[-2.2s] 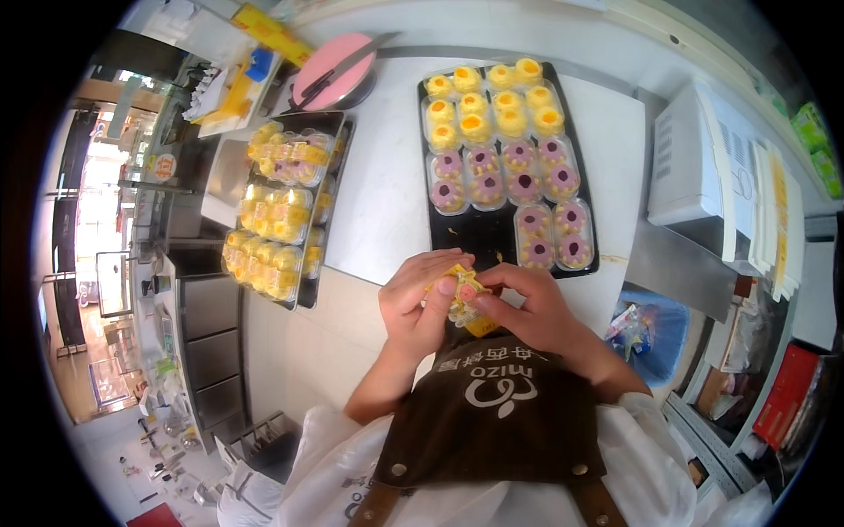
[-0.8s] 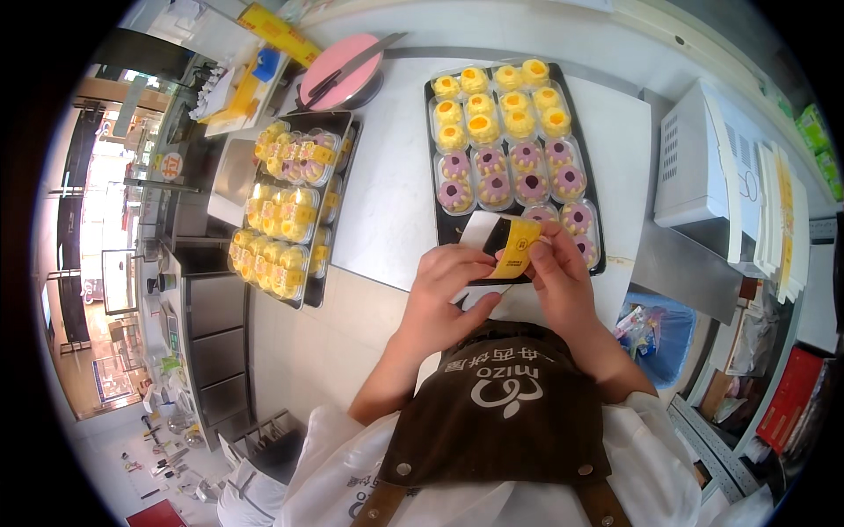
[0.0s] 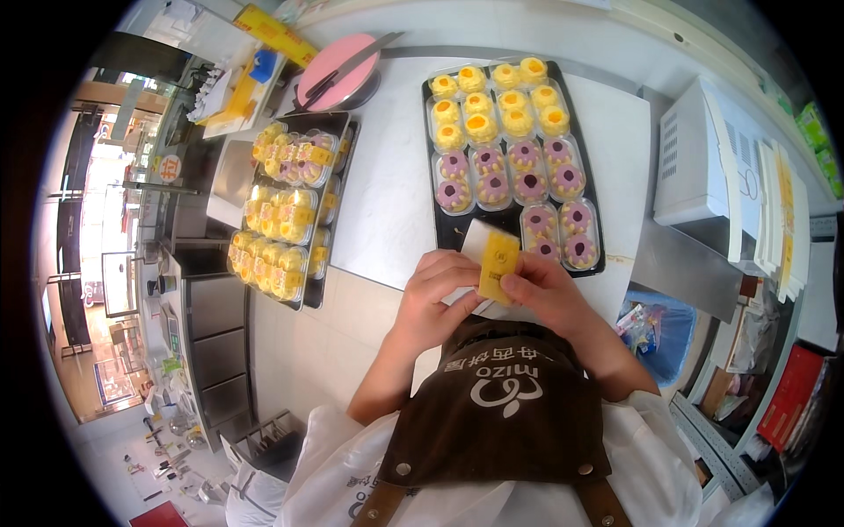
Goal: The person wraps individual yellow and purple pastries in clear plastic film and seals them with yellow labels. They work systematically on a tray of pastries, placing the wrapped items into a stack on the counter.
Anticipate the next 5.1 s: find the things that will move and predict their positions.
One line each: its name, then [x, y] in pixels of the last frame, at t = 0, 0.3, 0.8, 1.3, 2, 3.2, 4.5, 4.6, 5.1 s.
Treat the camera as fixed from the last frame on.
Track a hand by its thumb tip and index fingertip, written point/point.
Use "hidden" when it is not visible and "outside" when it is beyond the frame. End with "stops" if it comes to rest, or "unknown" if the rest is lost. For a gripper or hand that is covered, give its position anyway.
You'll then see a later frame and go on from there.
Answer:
yellow paper label sleeve: [494, 263] [489, 246] [461, 256] [467, 256] [469, 244] [473, 245] [492, 235] [490, 235] [484, 251]
clear box of purple pastries: [541, 232] [541, 232] [541, 232] [541, 232] [530, 225] [469, 247] [481, 250] [479, 251] [474, 258]
left hand: [482, 298]/[483, 280] [468, 272]/[470, 257] [464, 257]/[473, 256] [464, 253]/[472, 251] [463, 237]/[472, 238] [466, 235]/[469, 227] [471, 243]/[472, 225] [470, 244]/[471, 225] [461, 260]/[462, 241]
right hand: [503, 280]/[490, 277] [492, 292]/[492, 280] [534, 262]/[537, 231] [530, 261]/[537, 220] [533, 256]/[557, 214] [492, 274]/[476, 232] [508, 257]/[519, 229] [508, 259]/[514, 230] [500, 269]/[505, 244]

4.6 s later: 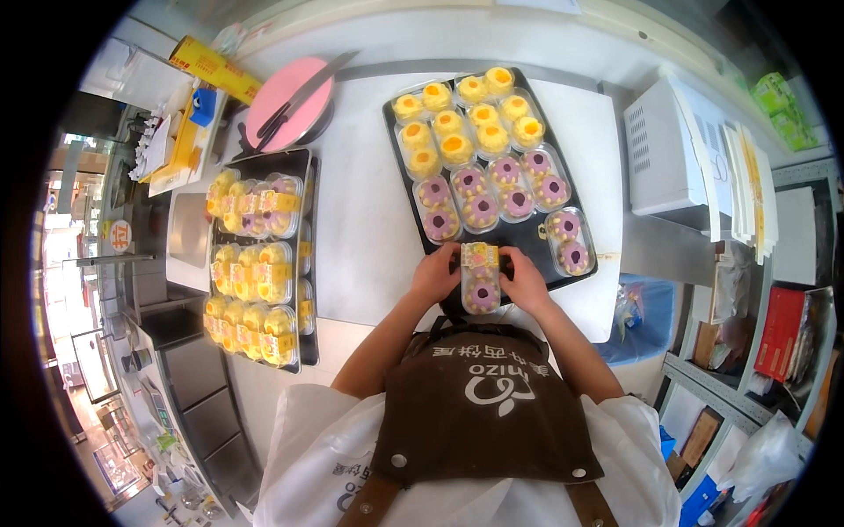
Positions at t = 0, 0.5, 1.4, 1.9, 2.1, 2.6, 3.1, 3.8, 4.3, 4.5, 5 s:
yellow paper label sleeve: [480, 257] [478, 274] [480, 276] [479, 276] [480, 269] [461, 269] [469, 273] [467, 271] [477, 268] stops
clear box of purple pastries: [480, 278] [478, 287] [480, 276] [479, 277] [479, 273] [459, 272] [467, 276] [467, 275] [477, 273] [477, 274] [494, 276]
left hand: [462, 268]/[459, 249] [456, 287]/[454, 268] [459, 290]/[457, 267] [462, 293]/[457, 264] [462, 289]/[457, 252] [452, 267]/[437, 243] [462, 271]/[440, 254] [462, 284]/[458, 268] [467, 281]/[462, 266] [466, 284]/[457, 268] [480, 287]/[477, 272]
right hand: [502, 277]/[504, 248] [498, 288]/[498, 263] [502, 292]/[505, 268] [503, 291]/[506, 264] [504, 285]/[507, 258] [486, 286]/[489, 258] [494, 285]/[490, 262] [492, 278]/[486, 261] [500, 282]/[495, 261] [501, 289]/[494, 266] [578, 268]/[571, 257]

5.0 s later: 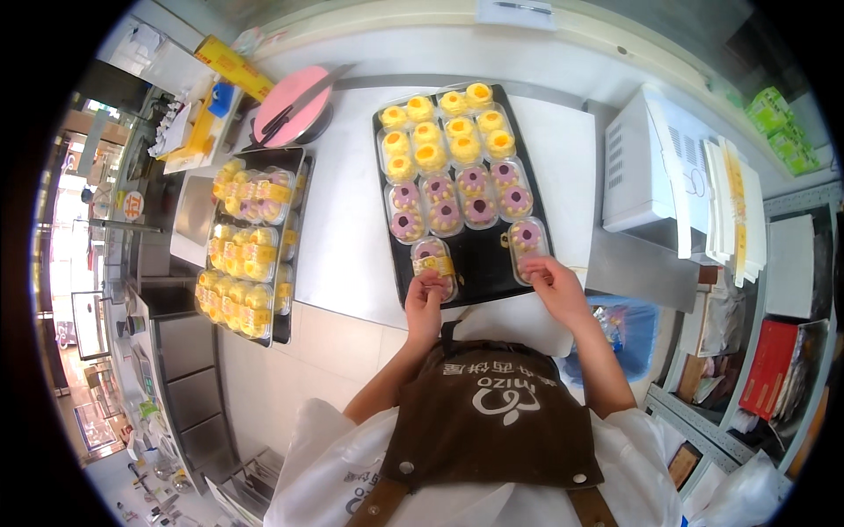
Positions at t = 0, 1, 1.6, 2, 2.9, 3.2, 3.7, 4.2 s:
yellow paper label sleeve: [673, 169] [678, 173] [465, 266] [464, 296] [464, 345] [476, 341] [469, 337] [471, 307]
left hand: [438, 286]/[436, 271] [492, 292]/[497, 288] [380, 259]/[414, 232] [354, 275]/[382, 266] [421, 286]/[426, 308] [443, 275]/[450, 296] [456, 284]/[454, 302] [476, 293]/[468, 301]
right hand: [533, 275]/[527, 264] [689, 237]/[704, 230] [547, 298]/[543, 273] [532, 304]/[518, 275] [484, 325]/[487, 307] [485, 315]/[488, 322] [484, 340]/[480, 321] [488, 330]/[484, 271]

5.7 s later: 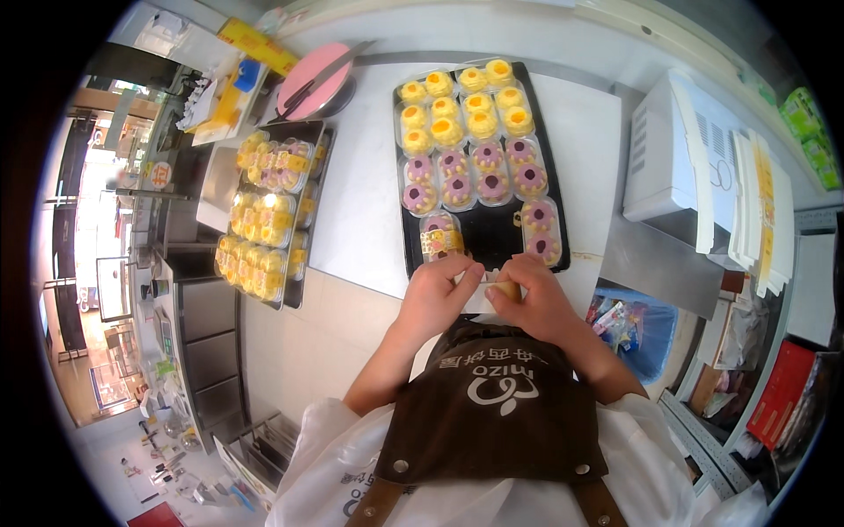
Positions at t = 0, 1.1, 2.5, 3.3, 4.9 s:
yellow paper label sleeve: [488, 290] [496, 286] [501, 277] [473, 293] [487, 304]
left hand: [478, 270]/[475, 273] [482, 283]/[494, 260] [481, 282]/[486, 235] [489, 302]/[493, 260] [492, 295]/[494, 283]
right hand: [491, 295]/[505, 291] [500, 277]/[515, 283] [523, 279]/[512, 274] [495, 306]/[485, 289] [492, 301]/[492, 260]

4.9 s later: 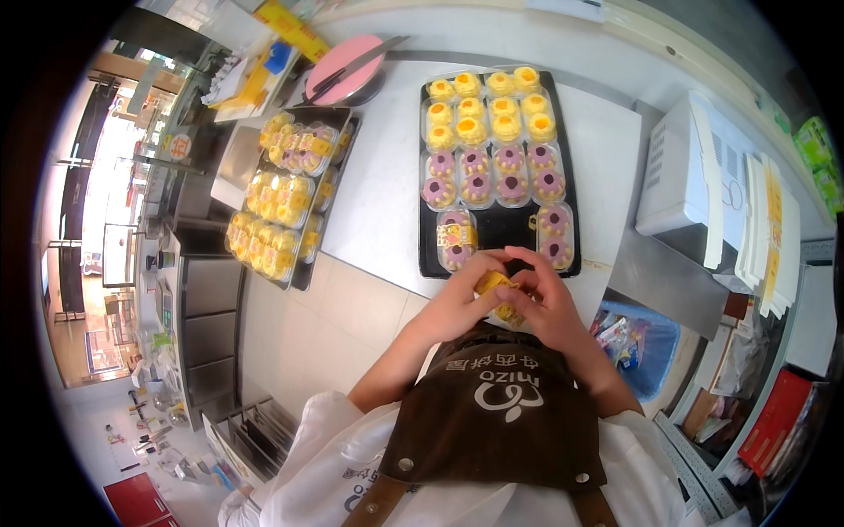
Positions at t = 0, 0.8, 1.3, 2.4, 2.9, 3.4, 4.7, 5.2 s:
yellow paper label sleeve: [500, 296] [503, 305] [478, 279] [511, 277] [498, 255] [498, 256] [500, 243] [500, 234]
clear box of purple pastries: [555, 237] [555, 237] [555, 237] [555, 237] [555, 237] [554, 233] [516, 247] [513, 240]
left hand: [506, 289]/[509, 278] [500, 293]/[501, 296] [465, 253]/[483, 247] [504, 262]/[512, 263] [488, 247]/[496, 250] [492, 246]/[492, 258] [495, 224]/[499, 217] [489, 255]/[479, 235]
right hand: [505, 294]/[509, 254] [515, 302]/[508, 253] [537, 271]/[537, 247] [532, 259]/[531, 251] [534, 259]/[539, 248] [539, 253]/[564, 215] [526, 270]/[514, 229] [519, 265]/[521, 222]

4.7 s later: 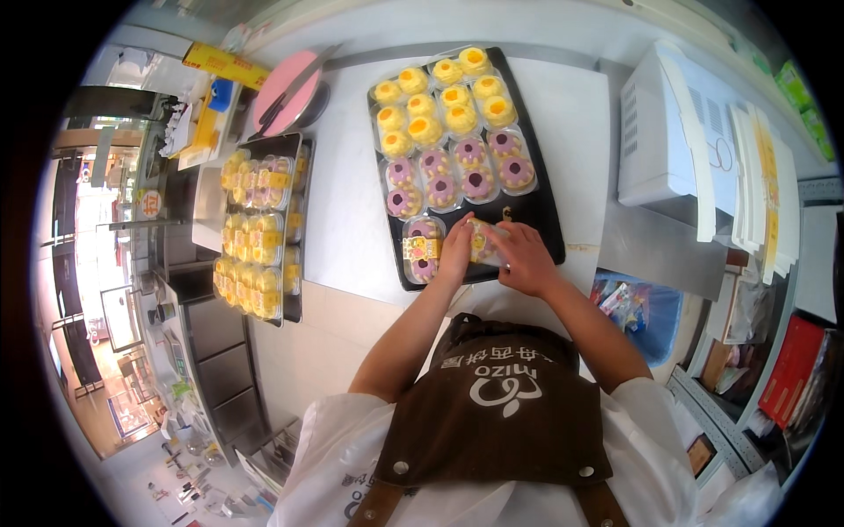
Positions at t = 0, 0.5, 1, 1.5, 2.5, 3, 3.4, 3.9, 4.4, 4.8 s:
yellow paper label sleeve: [422, 248] [422, 248] [422, 248] [422, 248] [422, 248] [423, 243] [394, 253] [329, 229] [322, 191] [316, 185]
clear box of purple pastries: [422, 250] [422, 250] [422, 250] [422, 250] [422, 250] [421, 243] [394, 251] [328, 229] [320, 191] [314, 185]
yellow paper label sleeve: [477, 240] [476, 231] [479, 219] [484, 218] [493, 234] [487, 229] [473, 235] [366, 229] [357, 185] [349, 183]
clear box of purple pastries: [492, 245] [488, 238] [488, 234] [494, 237] [494, 235] [491, 228] [476, 231] [370, 225] [362, 183] [353, 182]
left hand: [468, 223]/[472, 213] [468, 254]/[455, 235] [470, 242]/[457, 219] [473, 238]/[463, 217] [467, 257]/[452, 229] [442, 255]/[407, 225] [415, 263]/[377, 236] [355, 236]/[326, 214] [346, 201]/[322, 181] [339, 203]/[322, 181]
right hand: [507, 266]/[486, 228] [500, 262]/[493, 219] [493, 251]/[499, 212] [514, 231]/[497, 199] [505, 229]/[507, 202] [485, 247]/[488, 197] [476, 251]/[476, 198] [379, 243]/[366, 199] [359, 200]/[358, 163] [355, 204]/[353, 172]

